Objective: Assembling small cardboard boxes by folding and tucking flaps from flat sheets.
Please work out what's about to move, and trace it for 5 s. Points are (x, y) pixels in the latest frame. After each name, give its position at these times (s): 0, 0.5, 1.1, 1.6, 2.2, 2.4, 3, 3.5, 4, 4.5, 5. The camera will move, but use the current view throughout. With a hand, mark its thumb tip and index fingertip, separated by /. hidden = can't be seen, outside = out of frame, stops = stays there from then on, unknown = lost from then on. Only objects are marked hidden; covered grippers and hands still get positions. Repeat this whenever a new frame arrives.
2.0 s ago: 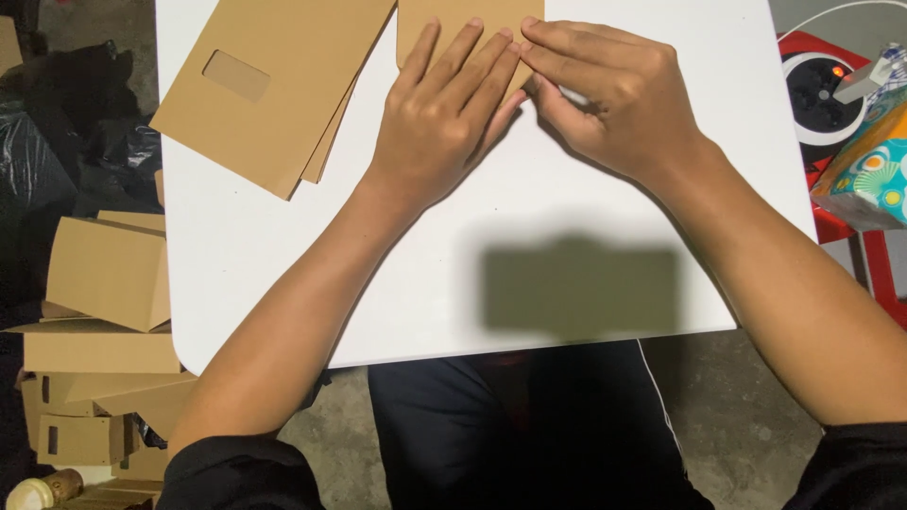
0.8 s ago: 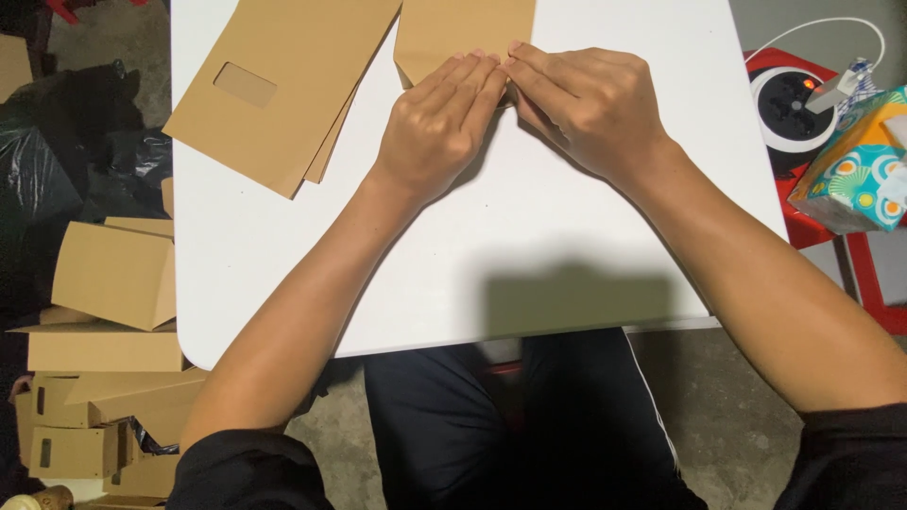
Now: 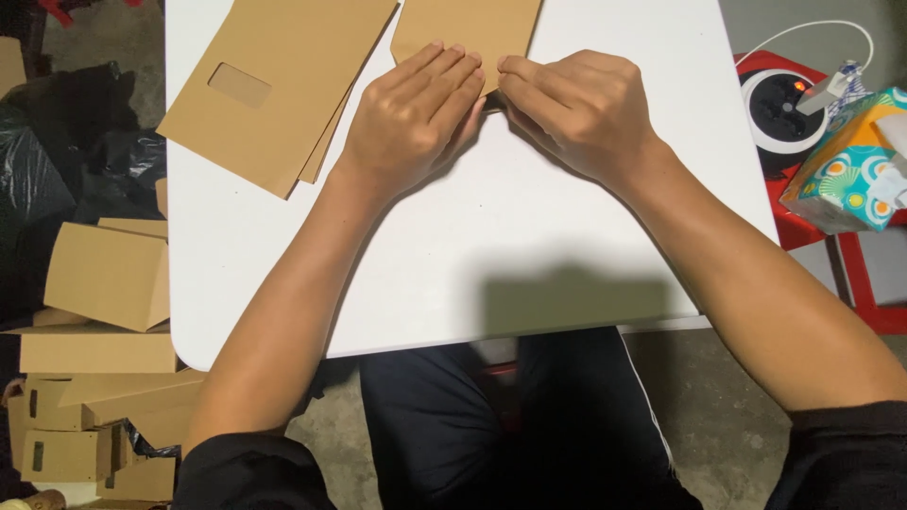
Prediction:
brown cardboard box with window: (466, 25) (475, 28) (467, 37) (468, 50) (475, 56) (476, 58) (489, 56) (488, 58) (478, 62) (474, 54) (474, 46)
left hand: (482, 88)/(480, 76) (468, 81)/(473, 78) (460, 80)/(444, 14) (477, 120)/(458, 26) (433, 96)/(463, 25) (468, 78)/(456, 49) (474, 73)/(452, 48) (473, 71)/(452, 50) (462, 56)/(441, 68) (458, 52)/(462, 55) (446, 61)/(454, 39)
right hand: (513, 76)/(515, 88) (532, 69)/(529, 95) (513, 71)/(519, 80) (500, 82)/(503, 57) (503, 59)/(501, 59) (502, 62)/(499, 65) (502, 61)/(514, 57) (498, 56)/(517, 74) (505, 60)/(490, 50) (499, 51)/(488, 55) (506, 55)/(497, 43)

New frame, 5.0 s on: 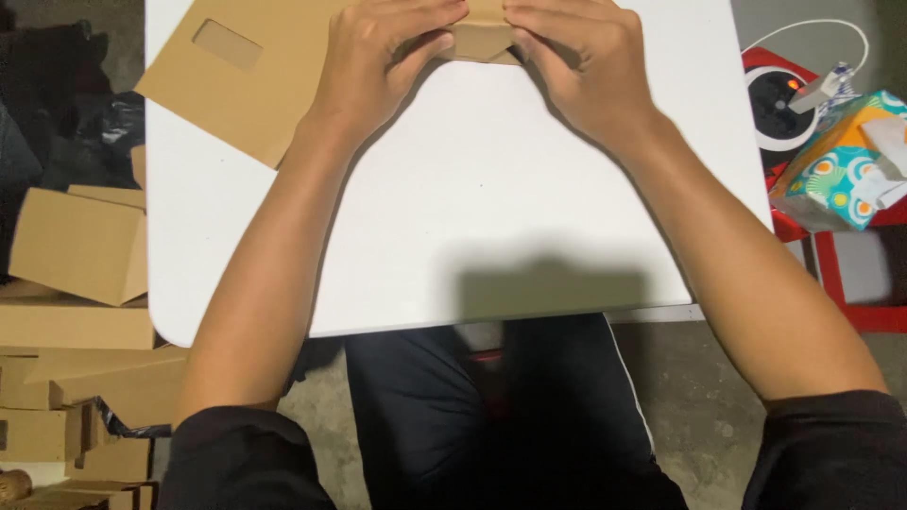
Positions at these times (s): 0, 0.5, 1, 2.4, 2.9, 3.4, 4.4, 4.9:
brown cardboard box with window: (485, 17) outside outside hidden hidden (482, 75) (481, 58) (522, 53)
left hand: (455, 32)/(464, 9) (452, 36)/(466, 15) (462, 58)/outside unknown
right hand: (517, 30)/(510, 15) outside (500, 62)/outside unknown

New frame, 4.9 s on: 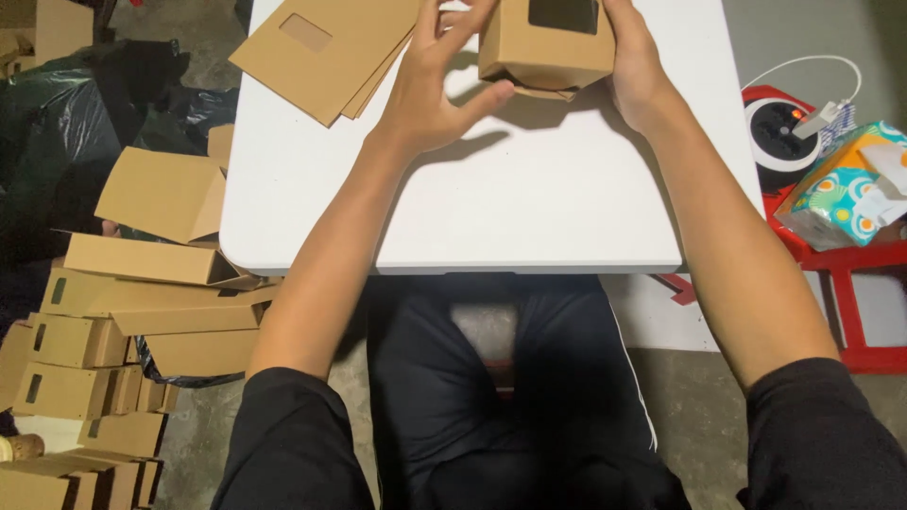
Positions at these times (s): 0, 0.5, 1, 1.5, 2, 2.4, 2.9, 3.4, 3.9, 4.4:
brown cardboard box with window: (548, 37) (550, 57) (538, 59) (537, 55) (537, 59) (542, 56) (504, 21) (528, 4) outside outside
left hand: (512, 83)/outside (527, 111)/(499, 6) (526, 76)/(505, 0) (561, 80)/(569, 17) (560, 66)/(585, 25) (545, 60)/(575, 9) (425, 2)/outside (472, 40)/outside (488, 58)/outside (480, 28)/outside
right hand: outside/(565, 21) (579, 19)/(548, 46) (564, 24)/(528, 52) (548, 32)/(518, 72) (544, 48)/(523, 61) (543, 44)/(523, 69) (527, 37)/outside (560, 32)/outside (577, 41)/outside (540, 35)/outside

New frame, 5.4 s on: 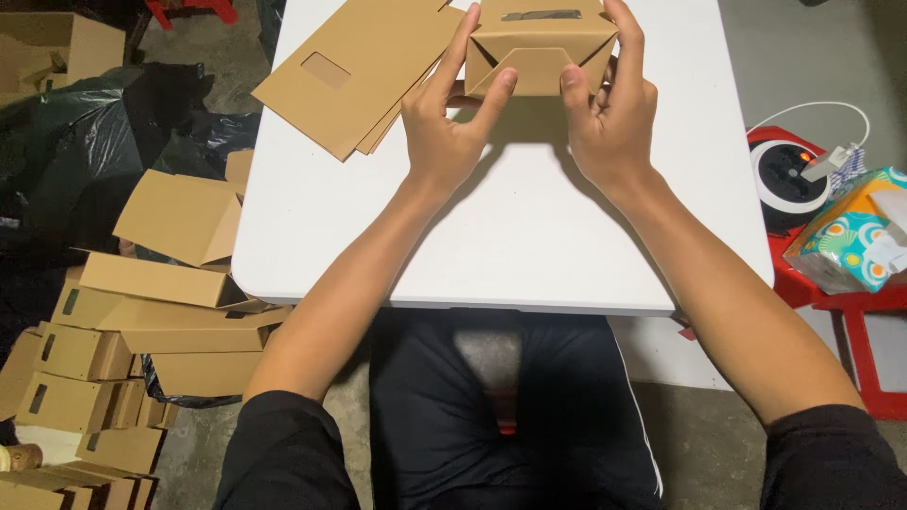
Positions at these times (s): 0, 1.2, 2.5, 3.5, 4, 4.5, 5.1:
brown cardboard box with window: (540, 40) (522, 37) (517, 72) stops
left hand: (508, 73)/(472, 12) (497, 72)/(473, 27) (499, 102)/(493, 69) (448, 112)/(487, 68) (464, 102)/(485, 66) (457, 96)/(476, 53) (456, 94)/(475, 50)
right hand: (570, 65)/(600, 8) (549, 79)/(571, 36) (533, 105)/(547, 81) (571, 103)/(566, 89) (559, 103)/(566, 88) (563, 105)/(567, 97) (545, 112)/(565, 99)

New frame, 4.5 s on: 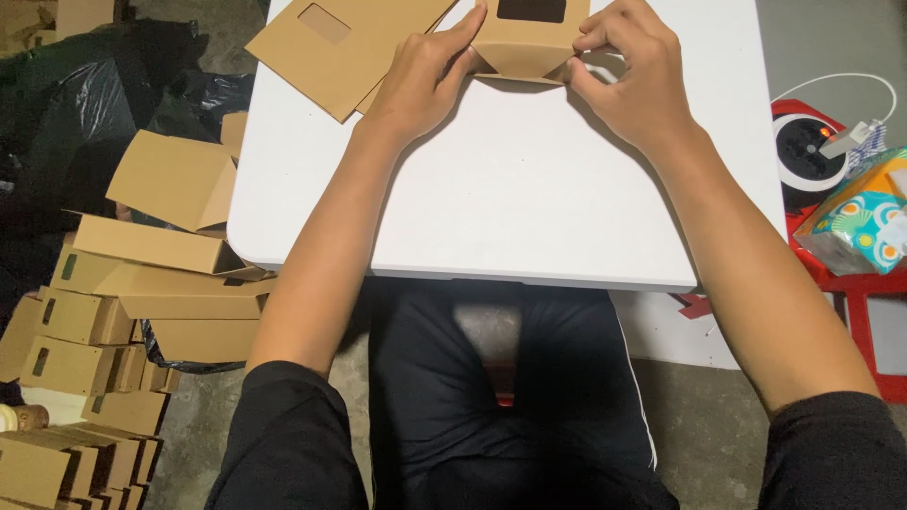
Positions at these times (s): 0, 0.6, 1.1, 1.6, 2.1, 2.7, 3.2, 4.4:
brown cardboard box with window: (529, 28) (529, 27) (528, 29) (526, 33) (534, 32) (541, 37) (539, 40) (547, 35)
left hand: (465, 52)/(487, 3) (464, 49)/outside (491, 52)/(495, 7) (485, 45)/(498, 19) (499, 54)/(497, 12) (501, 43)/(472, 42) (496, 35)/(484, 39) (504, 36)/(489, 27)
right hand: (579, 63)/(584, 53) (560, 71)/(582, 56) (554, 62)/(562, 41) (553, 60)/(564, 43) (576, 50)/(584, 23) (569, 50)/(597, 2) (583, 41)/(612, 3) (615, 7)/(623, 37)

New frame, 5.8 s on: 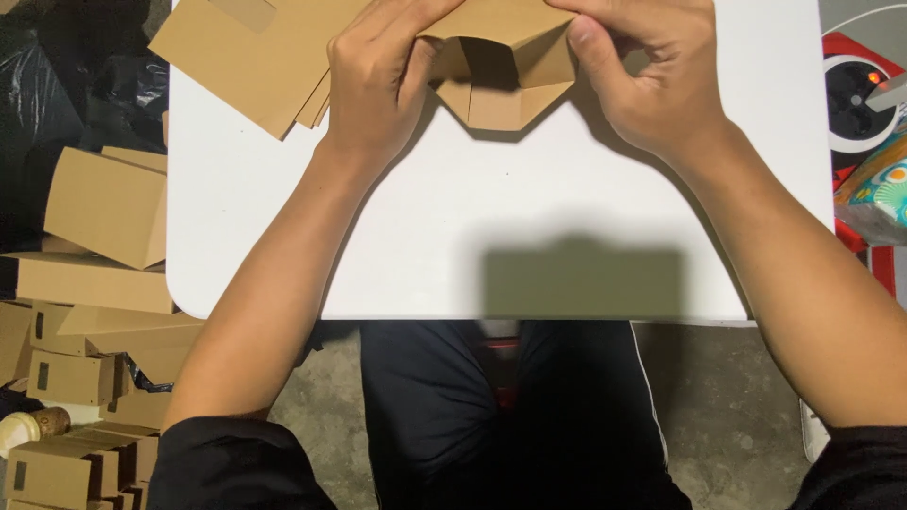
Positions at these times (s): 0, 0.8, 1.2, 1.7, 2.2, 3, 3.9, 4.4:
brown cardboard box with window: (500, 40) (505, 22) (510, 17) (509, 9) (508, 9) (512, 5) stops
left hand: (410, 35)/outside (433, 47)/outside (443, 52)/outside (442, 47)/outside (443, 49)/outside (453, 55)/outside (463, 57)/outside (470, 36)/outside
right hand: (580, 16)/(553, 7) (597, 14)/(582, 8) (604, 6)/(584, 7) (578, 16)/(577, 2) (572, 32)/(582, 5) (568, 37)/outside (567, 28)/(580, 4) (562, 3)/(576, 1)

